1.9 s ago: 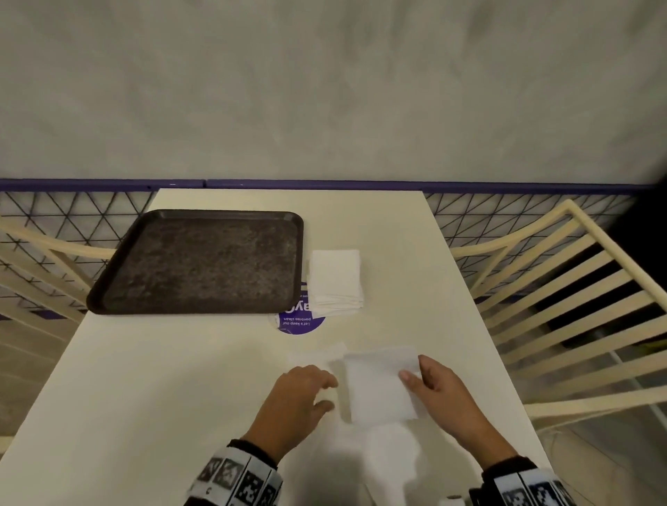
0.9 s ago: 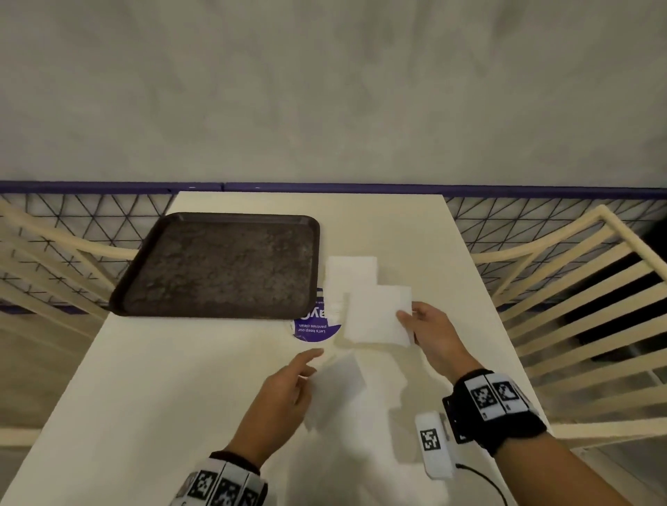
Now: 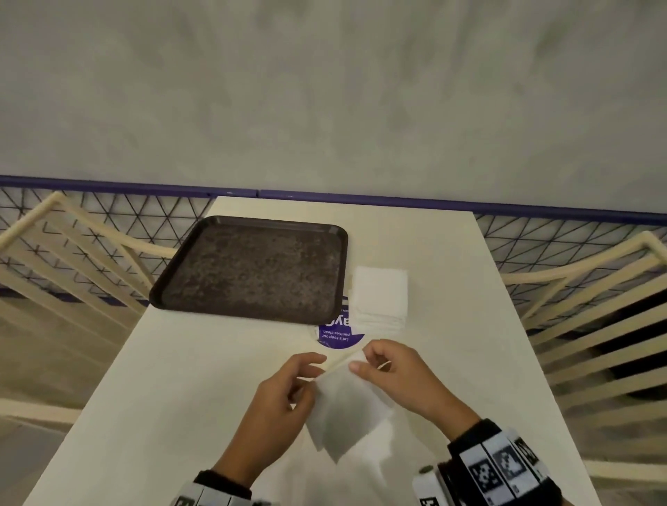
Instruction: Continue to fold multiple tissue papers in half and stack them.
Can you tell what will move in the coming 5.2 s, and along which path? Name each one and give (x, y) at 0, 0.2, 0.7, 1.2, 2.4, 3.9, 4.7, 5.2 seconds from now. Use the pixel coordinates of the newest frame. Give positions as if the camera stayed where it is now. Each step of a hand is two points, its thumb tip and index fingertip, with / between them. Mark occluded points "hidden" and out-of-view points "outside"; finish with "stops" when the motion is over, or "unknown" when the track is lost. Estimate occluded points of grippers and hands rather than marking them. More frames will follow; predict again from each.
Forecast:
white tissue paper: (347, 409) (353, 410) (357, 441) (352, 442) (394, 385) (382, 289) stops
white tissue paper: hidden hidden hidden hidden hidden (311, 386) (348, 401) (340, 424)
left hand: (315, 381)/(329, 362) (341, 398)/(335, 373) (337, 390)/(345, 408) (344, 402)/(356, 404) (331, 395)/(321, 388) (304, 371)/(309, 354) (309, 384)/(327, 388) (329, 394)/(333, 392)
right hand: (349, 364)/(377, 372) (363, 363)/(395, 377) (363, 404)/(368, 386) (362, 393)/(356, 393) (416, 386)/(445, 403) (332, 377)/(330, 365) (374, 382)/(353, 378) (363, 393)/(354, 373)

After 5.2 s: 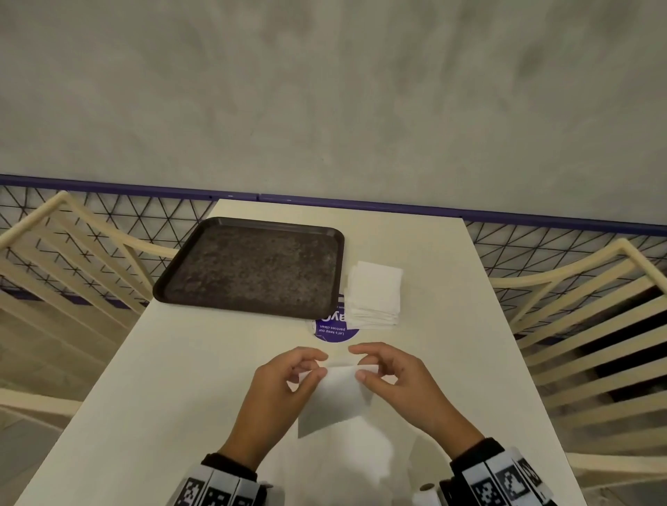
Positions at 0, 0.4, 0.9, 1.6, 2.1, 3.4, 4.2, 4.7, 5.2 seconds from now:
white tissue paper: (337, 396) (339, 403) (341, 384) (387, 304) (379, 286) stops
white tissue paper: hidden hidden hidden hidden (367, 404) (352, 397) (350, 401) (350, 413) (349, 382)
left hand: (327, 372)/(331, 369) (335, 379)/(335, 382) (326, 374)/(326, 372) (376, 443)/(357, 401) (351, 416)/(341, 418) (311, 361)/(340, 364) (347, 381)/(349, 379) (344, 389)/(346, 384) (330, 370)/(340, 370)
right hand: (357, 373)/(349, 354) (336, 377)/(332, 378) (370, 379)/(371, 362) (412, 305)/(412, 314) (388, 292)/(404, 283) (384, 359)/(369, 365) (358, 378)/(355, 377) (362, 387)/(358, 389) (365, 393)/(375, 393)

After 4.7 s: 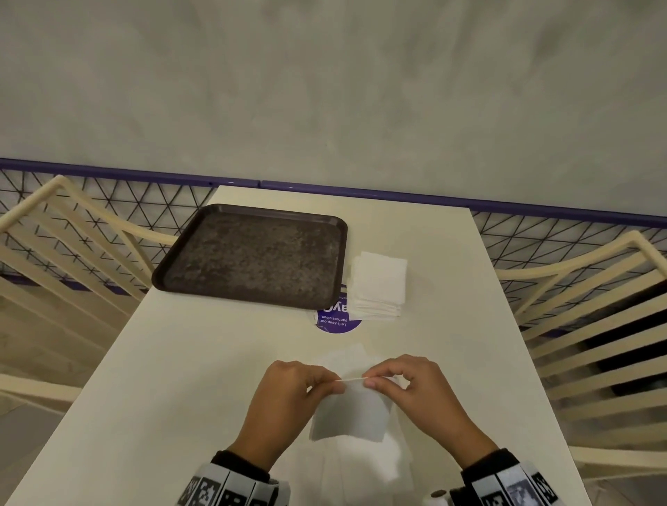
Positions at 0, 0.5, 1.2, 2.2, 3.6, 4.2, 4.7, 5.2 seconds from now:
white tissue paper: (352, 409) (352, 376) (385, 272) (379, 275) stops
white tissue paper: hidden hidden (357, 396) (349, 369) (364, 359) (356, 377) (353, 387) (339, 367)
left hand: (346, 383)/(348, 378) (332, 363)/(342, 363) (337, 377)/(333, 359) (336, 351)/(332, 337) (329, 341)/(343, 339) (338, 345)/(341, 346) (356, 364)/(356, 363) (323, 355)/(330, 348)
right hand: (364, 381)/(360, 383) (367, 387)/(377, 386) (406, 276)/(409, 285) (358, 359)/(375, 364) (383, 346)/(368, 339) (377, 354)/(370, 348) (354, 362)/(353, 362) (364, 375)/(370, 349)

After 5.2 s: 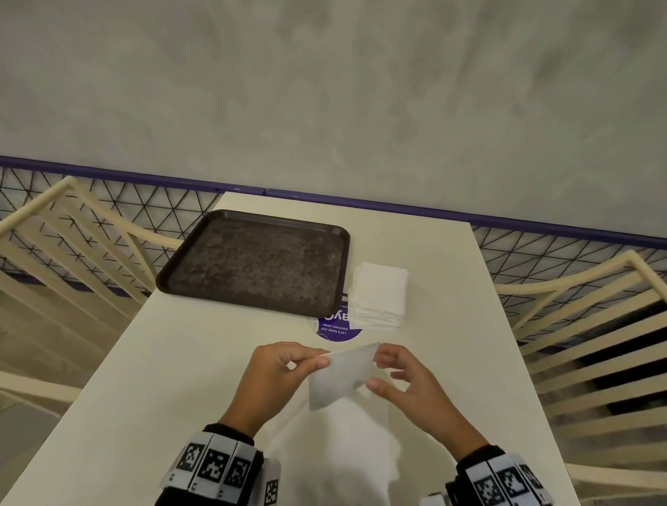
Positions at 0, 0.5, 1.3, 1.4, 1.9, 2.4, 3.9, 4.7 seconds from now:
white tissue paper: (341, 375) (373, 313) (380, 286) (382, 287) (382, 287) (382, 287) (382, 287) hidden
white tissue paper: hidden (305, 410) (292, 396) (306, 402) (335, 359) (360, 370) (353, 376) (384, 282)
left hand: (326, 361)/(333, 355) (295, 385)/(286, 360) (288, 384)/(280, 378) (297, 380)/(288, 372) (324, 368)/(320, 345) (336, 357)/(354, 353) (344, 361)/(354, 360) (356, 413)/(347, 375)
right hand: (365, 383)/(371, 358) (392, 318)/(399, 329) (378, 299)/(399, 283) (350, 321)/(358, 305) (349, 361)/(351, 369) (383, 359)/(368, 349) (373, 380)/(373, 357) (404, 282)/(411, 283)

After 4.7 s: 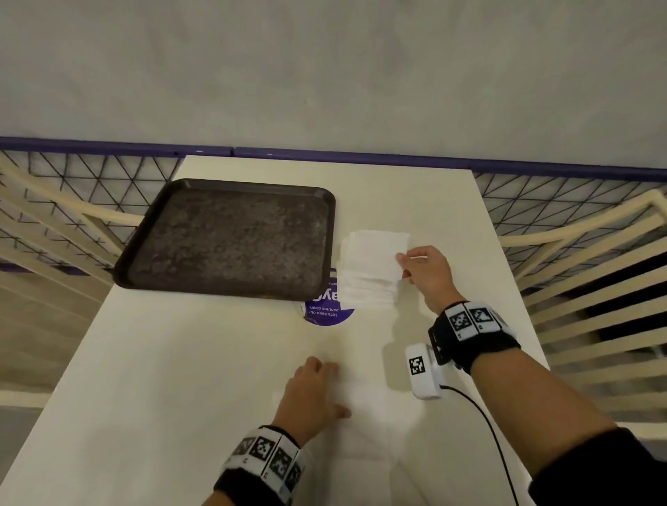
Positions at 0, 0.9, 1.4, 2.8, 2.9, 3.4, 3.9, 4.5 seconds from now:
white tissue paper: (356, 423) (343, 397) (348, 398) (364, 440) (363, 437) (381, 305) (372, 256) (379, 269)
white tissue paper: hidden hidden hidden (340, 457) (340, 457) (340, 457) (335, 424) (315, 401)
left hand: (352, 407)/(340, 364) (334, 376)/(325, 353) (307, 394)/(324, 387) (340, 433)/(343, 443) (330, 432)/(328, 442) (334, 459)/(308, 420) (315, 439)/(296, 446) (304, 381)/(312, 375)
right hand: (399, 254)/(407, 255) (360, 404)/(381, 410) (371, 397)/(355, 389) (388, 426)/(422, 443) (387, 422)/(399, 427) (404, 304)/(409, 308) (389, 257)/(392, 261) (366, 335)/(355, 377)

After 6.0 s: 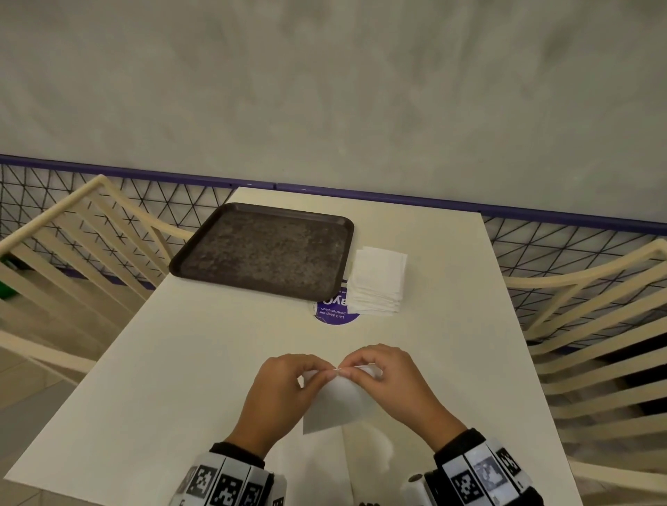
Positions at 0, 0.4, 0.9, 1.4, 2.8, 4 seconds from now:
white tissue paper: (339, 401) (338, 395) (364, 385) (380, 310) (380, 269) (380, 269)
white tissue paper: (316, 466) (316, 466) (316, 466) (316, 466) (329, 356) (351, 391)
left hand: (335, 367)/(337, 372) (323, 370)/(329, 373) (302, 375)/(301, 378) (309, 414)/(293, 371) (321, 343)/(294, 307) (303, 327)/(337, 347)
right hand: (341, 368)/(338, 369) (369, 366)/(367, 362) (383, 371)/(399, 389) (397, 302)/(405, 315) (348, 346)/(339, 339) (378, 354)/(369, 349)

